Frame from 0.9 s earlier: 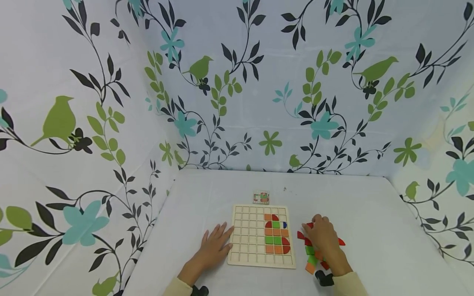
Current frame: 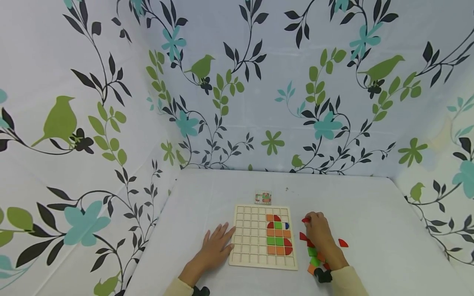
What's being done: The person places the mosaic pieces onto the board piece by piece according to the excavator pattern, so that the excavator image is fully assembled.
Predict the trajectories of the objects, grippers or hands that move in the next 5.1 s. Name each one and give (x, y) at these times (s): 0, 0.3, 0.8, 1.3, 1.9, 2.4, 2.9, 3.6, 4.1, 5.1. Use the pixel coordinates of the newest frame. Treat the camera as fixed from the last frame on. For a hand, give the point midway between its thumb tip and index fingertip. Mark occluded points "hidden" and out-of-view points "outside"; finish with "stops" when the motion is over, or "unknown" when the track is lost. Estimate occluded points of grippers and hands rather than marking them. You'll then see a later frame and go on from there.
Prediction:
red quarter-circle tile: (306, 220) (301, 214) (279, 209) (263, 215) stops
green square tile: (312, 252) (312, 252) (312, 252) (312, 252) (312, 252) (312, 252) (312, 252) (312, 252) (312, 245) (306, 221)
red quarter-circle tile: (310, 243) (310, 243) (310, 243) (310, 243) (310, 243) (310, 243) (310, 243) (310, 243) (310, 237) (299, 224)
right hand: (301, 220) (296, 213) (275, 209) (258, 217) (263, 220) (302, 234) (321, 247) (314, 243) (306, 246) (301, 221)

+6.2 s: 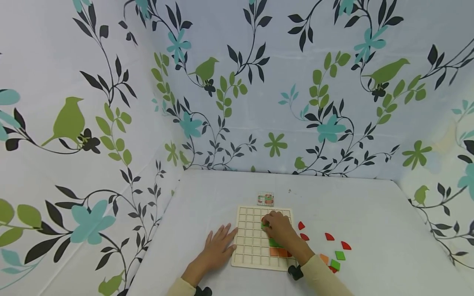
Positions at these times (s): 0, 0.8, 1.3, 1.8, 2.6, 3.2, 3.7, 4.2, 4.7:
green square tile: (335, 265) (335, 265) (335, 262) (335, 260) (315, 236) (299, 224) (267, 233) stops
right hand: (259, 227) (265, 227) (307, 242) (328, 260) (308, 236) (291, 223) (262, 233) (260, 235) (278, 221)

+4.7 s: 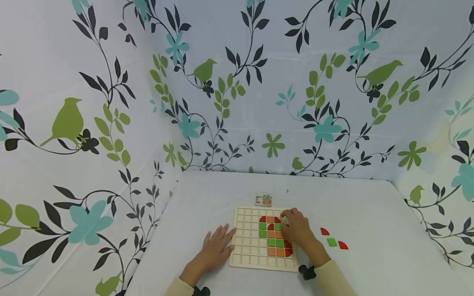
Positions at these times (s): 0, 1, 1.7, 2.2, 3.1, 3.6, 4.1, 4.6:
red quarter-circle tile: (299, 225) (300, 225) (300, 228) (280, 231) (263, 242) stops
right hand: (276, 221) (294, 224) (296, 228) (274, 232) (258, 243) (259, 244) (259, 245) (278, 231)

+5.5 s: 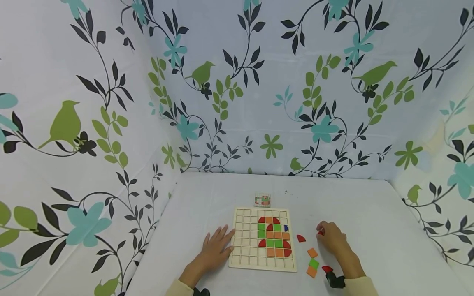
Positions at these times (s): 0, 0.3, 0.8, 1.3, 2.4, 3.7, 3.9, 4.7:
red quarter-circle tile: (321, 232) (317, 233) (313, 239) (311, 236) (289, 225) (260, 250) stops
right hand: (312, 233) (308, 236) (305, 240) (304, 237) (282, 227) (255, 254) stops

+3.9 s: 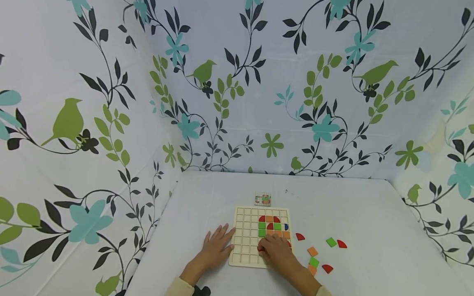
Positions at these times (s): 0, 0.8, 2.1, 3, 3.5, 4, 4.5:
orange square tile: (313, 252) (313, 252) (313, 252) (318, 244) (306, 226) (277, 215) (254, 225)
right hand: (255, 251) (256, 250) (271, 243) (312, 243) (302, 225) (273, 216) (248, 226)

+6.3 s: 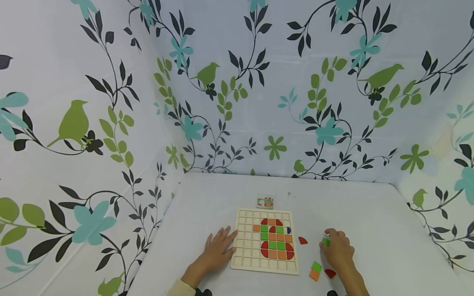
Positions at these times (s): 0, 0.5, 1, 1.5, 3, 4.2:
green square tile: (326, 241) (324, 236) (302, 220) (262, 219) (249, 228) (249, 228)
right hand: (318, 237) (317, 234) (297, 219) (256, 219) (277, 227) (299, 239)

